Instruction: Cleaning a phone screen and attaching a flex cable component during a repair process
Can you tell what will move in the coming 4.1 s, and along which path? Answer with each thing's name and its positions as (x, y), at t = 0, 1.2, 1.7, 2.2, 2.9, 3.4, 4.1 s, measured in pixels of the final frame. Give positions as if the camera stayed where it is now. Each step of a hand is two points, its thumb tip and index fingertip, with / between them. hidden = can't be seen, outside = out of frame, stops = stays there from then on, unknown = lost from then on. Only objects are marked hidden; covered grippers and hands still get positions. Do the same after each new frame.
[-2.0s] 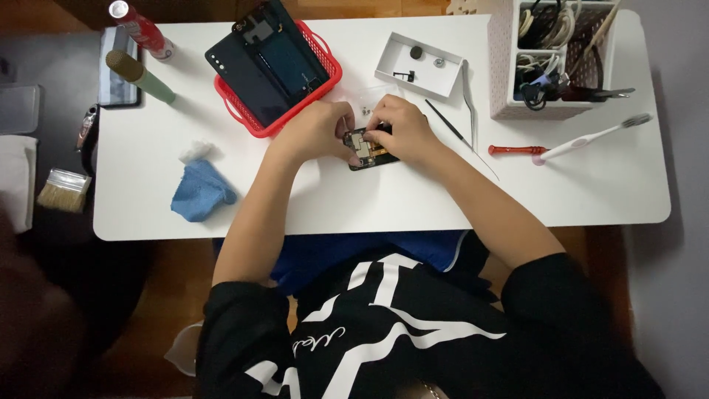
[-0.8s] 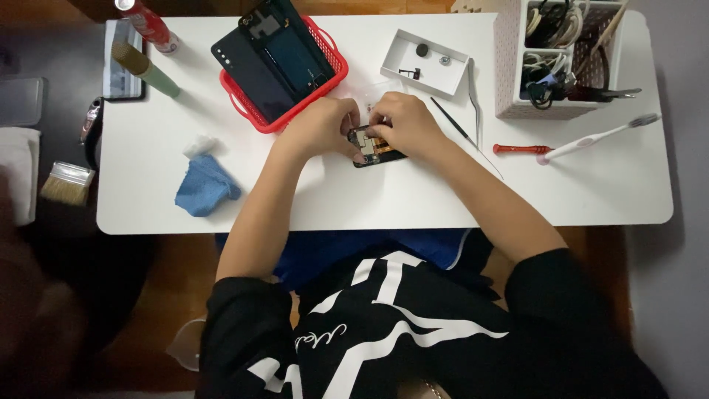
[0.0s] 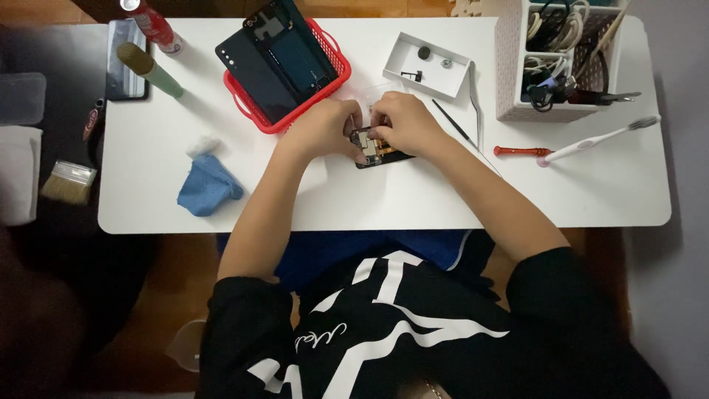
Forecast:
opened phone with orange flex cables: (391, 141) (391, 140) (393, 142) (397, 139) (412, 133) stops
small black phone component: (419, 75) (419, 75) (419, 75) (417, 75) (405, 90) (373, 116) (373, 118)
left hand: (359, 164)/(358, 131) (360, 164)/(358, 130) (358, 165)/(358, 131) (365, 161)/(360, 130) (375, 142)/(371, 121) (374, 115)/(378, 110) (371, 129)/(373, 121)
right hand: (374, 130)/(376, 126) (382, 139)/(382, 142) (390, 117)/(394, 117) (421, 72)/(416, 71) (413, 86)/(413, 92) (374, 131)/(375, 122) (381, 122)/(374, 115)

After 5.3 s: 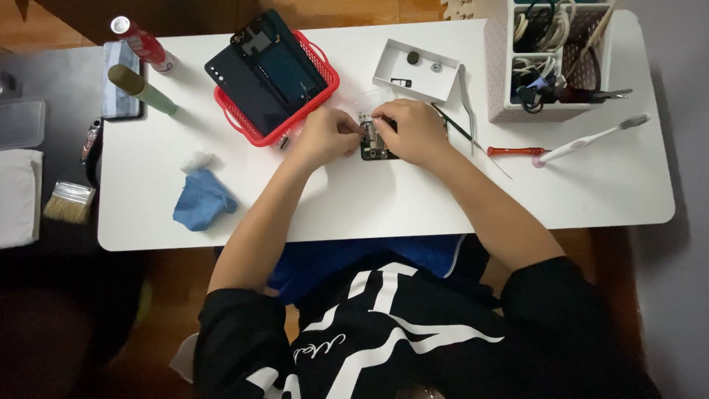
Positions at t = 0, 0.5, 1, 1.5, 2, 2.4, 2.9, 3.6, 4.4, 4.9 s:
right hand: (379, 118)/(375, 116) (377, 132)/(375, 127) (375, 130)/(375, 128) (376, 127)/(375, 126) (375, 128)/(375, 127) (375, 129)/(374, 128) (376, 129)/(375, 129) (376, 132)/(375, 129) (370, 139)/(370, 128) (368, 140)/(370, 128)

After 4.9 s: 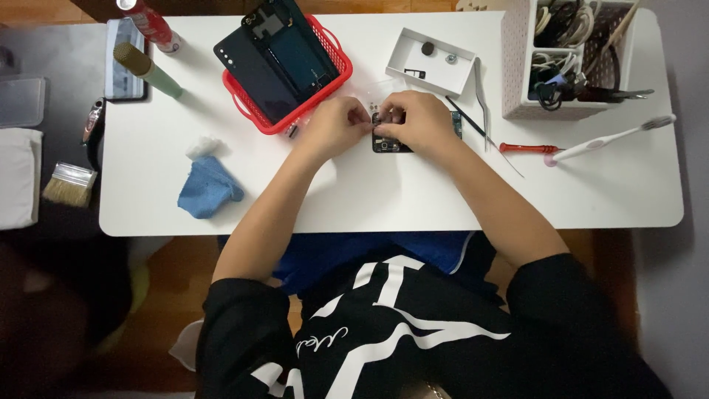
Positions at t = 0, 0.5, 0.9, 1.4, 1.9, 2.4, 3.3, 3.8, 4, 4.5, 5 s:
right hand: (380, 131)/(383, 120) (386, 123)/(386, 117) (387, 121)/(386, 118) (387, 125)/(385, 119) (384, 126)/(384, 125) (386, 136)/(391, 142) (388, 143)/(389, 144) (384, 141)/(386, 147) (385, 148)/(390, 151) (395, 138)/(390, 142) (430, 71)/(418, 60)

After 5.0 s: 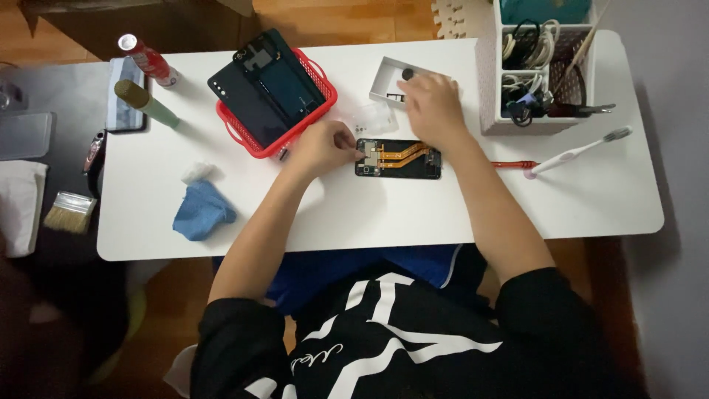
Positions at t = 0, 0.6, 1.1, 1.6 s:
black SIM card tray: (395, 98) (404, 102) (395, 99) (419, 83)
left hand: (361, 155)/(352, 149) (358, 158)/(354, 147) (365, 166)/(357, 142) (358, 131)/(356, 113)
right hand: (409, 96)/(398, 86) (399, 105)/(402, 102) (399, 101)/(399, 103) (420, 85)/(416, 80)

